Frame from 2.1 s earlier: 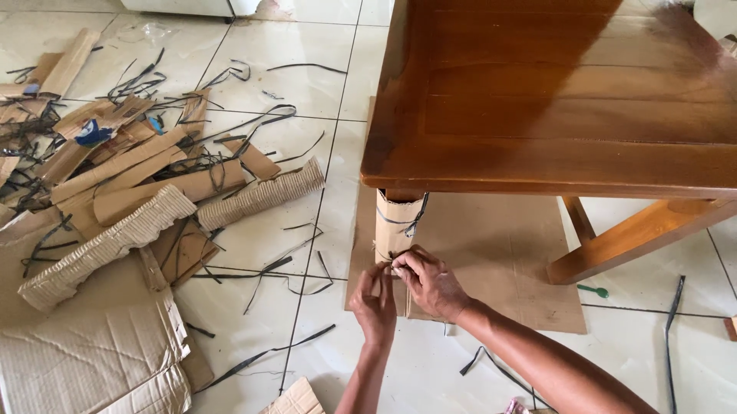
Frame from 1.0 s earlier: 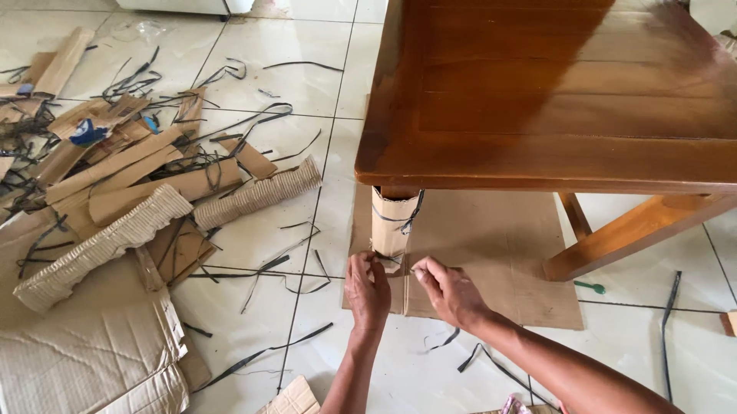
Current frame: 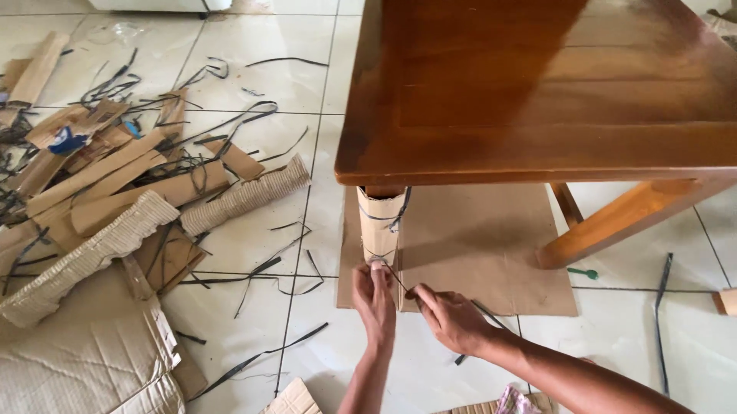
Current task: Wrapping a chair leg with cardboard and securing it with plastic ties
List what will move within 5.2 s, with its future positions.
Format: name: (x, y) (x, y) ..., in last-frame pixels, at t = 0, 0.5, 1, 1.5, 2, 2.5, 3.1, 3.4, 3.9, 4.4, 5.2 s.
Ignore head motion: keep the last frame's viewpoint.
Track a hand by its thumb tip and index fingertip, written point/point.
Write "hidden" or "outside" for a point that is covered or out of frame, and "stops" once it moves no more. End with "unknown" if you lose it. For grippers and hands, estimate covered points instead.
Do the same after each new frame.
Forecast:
red-handled scissors: hidden (577, 379) (577, 390) (553, 360) (454, 332) (463, 334) (428, 336) (412, 318) (407, 315) (424, 360) (419, 406)
black plastic tie: (397, 279) (429, 314) (438, 300) (415, 318) (392, 328) (346, 335) (339, 347) (338, 349) (337, 351) (348, 349) (353, 381)
left hand: (376, 266)/(383, 269) (404, 275)/(404, 279) (407, 276)/(407, 279) (392, 277)/(395, 278) (384, 275)/(394, 275) (367, 271)/(374, 278) (367, 289)/(370, 292) (366, 290)/(370, 289) (361, 295)/(369, 293) (358, 300)/(362, 299) (350, 354)/(353, 357)
right hand: (423, 309)/(414, 297) (470, 318)/(470, 305) (574, 404)/(572, 373) (546, 365)/(535, 349) (454, 359)/(445, 355) (471, 356)/(470, 341) (435, 353)/(429, 346) (423, 319)/(412, 326) (416, 321)/(409, 322) (429, 374)/(431, 356) (375, 378)/(380, 401)

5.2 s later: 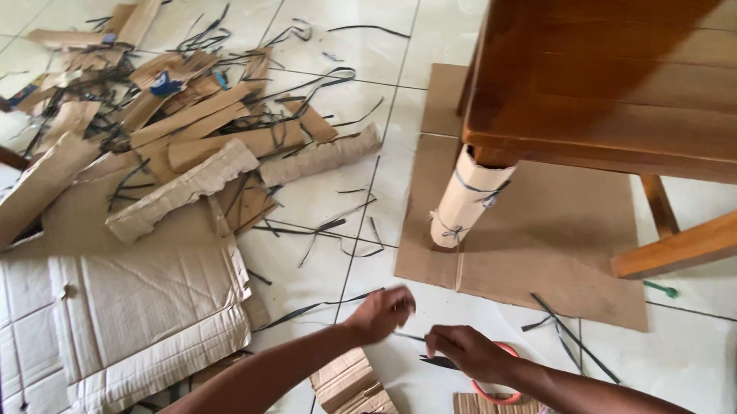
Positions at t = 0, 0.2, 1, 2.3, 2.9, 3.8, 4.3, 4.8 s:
black plastic tie: (409, 337) (414, 351) (385, 398) (422, 272) (477, 265) (501, 262) (513, 255) (462, 201)
left hand: (408, 311)/(410, 315) (400, 352)/(397, 356) (328, 399)/(325, 400) (415, 290)/(415, 292) (445, 303)/(443, 310) (474, 207)/(449, 170) (476, 208)/(446, 166) (429, 153)/(443, 155)
right hand: (431, 337)/(433, 359) (432, 346)/(441, 365) (427, 396)/(433, 408) (423, 243)/(416, 251) (491, 258)/(477, 251) (482, 199)/(481, 188) (467, 201)/(463, 185) (451, 209)/(454, 181)

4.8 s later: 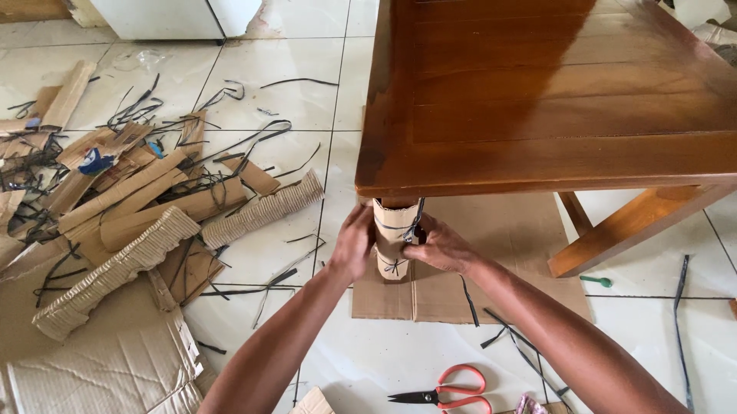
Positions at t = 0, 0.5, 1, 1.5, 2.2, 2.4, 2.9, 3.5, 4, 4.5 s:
black plastic tie: (405, 243) (399, 252) (396, 260) (394, 267) (393, 266) (394, 261) (395, 257) stops
left hand: (367, 202)/(383, 200) (371, 232)/(376, 237) (394, 262)/(399, 267) (396, 271)/(401, 271) (402, 286)/(405, 278) (393, 276)/(397, 267) (391, 264)/(395, 272) (395, 252)/(398, 265) (391, 269)/(397, 258) (377, 249)/(377, 258)
right hand: (394, 254)/(394, 225) (426, 247)/(418, 250) (411, 283)/(403, 277) (394, 302)/(395, 295) (393, 265)/(393, 266) (400, 271)/(396, 272) (402, 269)/(399, 268) (407, 261)/(401, 266) (403, 266)/(397, 265) (419, 270)/(411, 249)

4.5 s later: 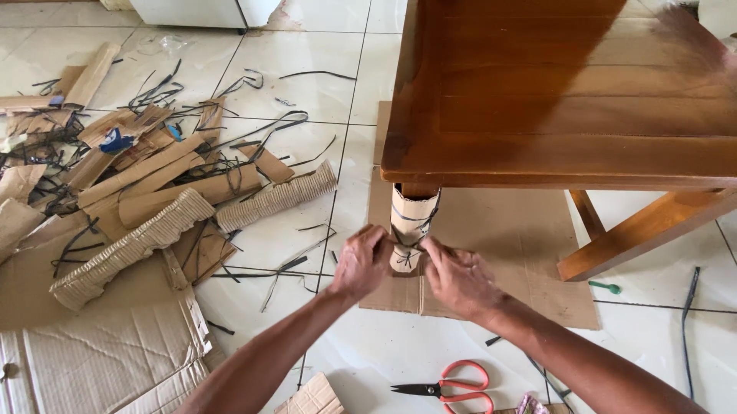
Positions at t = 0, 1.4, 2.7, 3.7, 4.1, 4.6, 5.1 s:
left hand: (390, 240)/(390, 249) (384, 237)/(375, 254) (409, 266)/(409, 277) (397, 269)/(398, 259) (387, 244)/(391, 238) (402, 255)/(401, 249) (400, 251)/(402, 246)
right hand: (430, 264)/(423, 243) (433, 249)/(427, 251) (404, 257)/(409, 255) (415, 252)/(408, 251) (410, 255)/(410, 252) (413, 251)/(410, 248) (414, 248)/(412, 248)

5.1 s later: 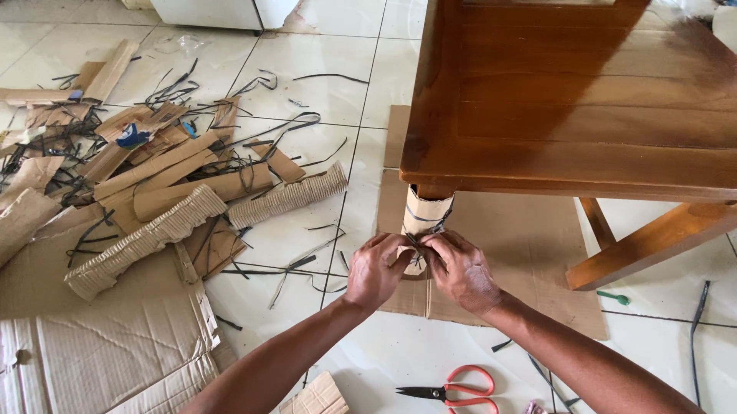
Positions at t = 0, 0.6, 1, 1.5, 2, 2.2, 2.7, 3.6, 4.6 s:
black plastic tie: (415, 241) (412, 237) (414, 240) (414, 240) (418, 245) (419, 245) (416, 243) (417, 244) (434, 246)
left hand: (410, 252)/(412, 247) (410, 244)/(410, 247) (409, 250)/(408, 249) (409, 252)/(410, 251) (403, 237)/(402, 240) (404, 236)/(401, 238) (408, 243)/(399, 241) (406, 240)/(401, 243) (424, 247)/(406, 205)
right hand: (423, 249)/(422, 248) (426, 249)/(421, 245) (422, 251)/(418, 249) (418, 250)/(416, 249) (433, 255)/(435, 256) (434, 261)/(436, 265) (424, 269)/(428, 272) (425, 270)/(433, 277) (440, 256)/(444, 228)

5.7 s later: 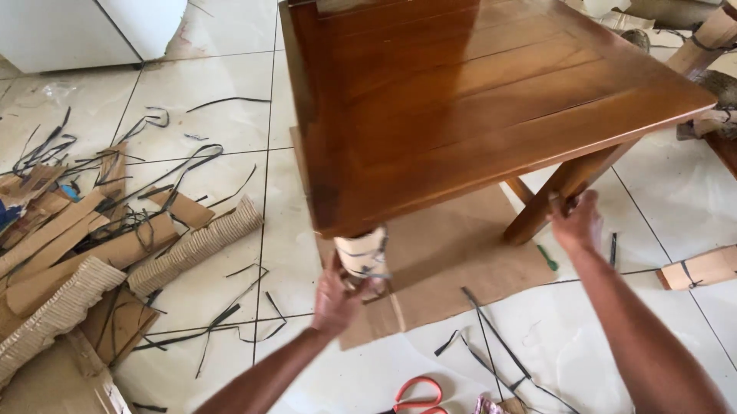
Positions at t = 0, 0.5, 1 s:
rolled cardboard sleeve: (364, 259) (409, 265) (409, 251)
left hand: (379, 281)/(356, 248) (402, 306)/(392, 257) (400, 298)/(391, 248)
right hand: (553, 200)/(576, 201) (464, 279)/(479, 265) (404, 272)/(414, 239)

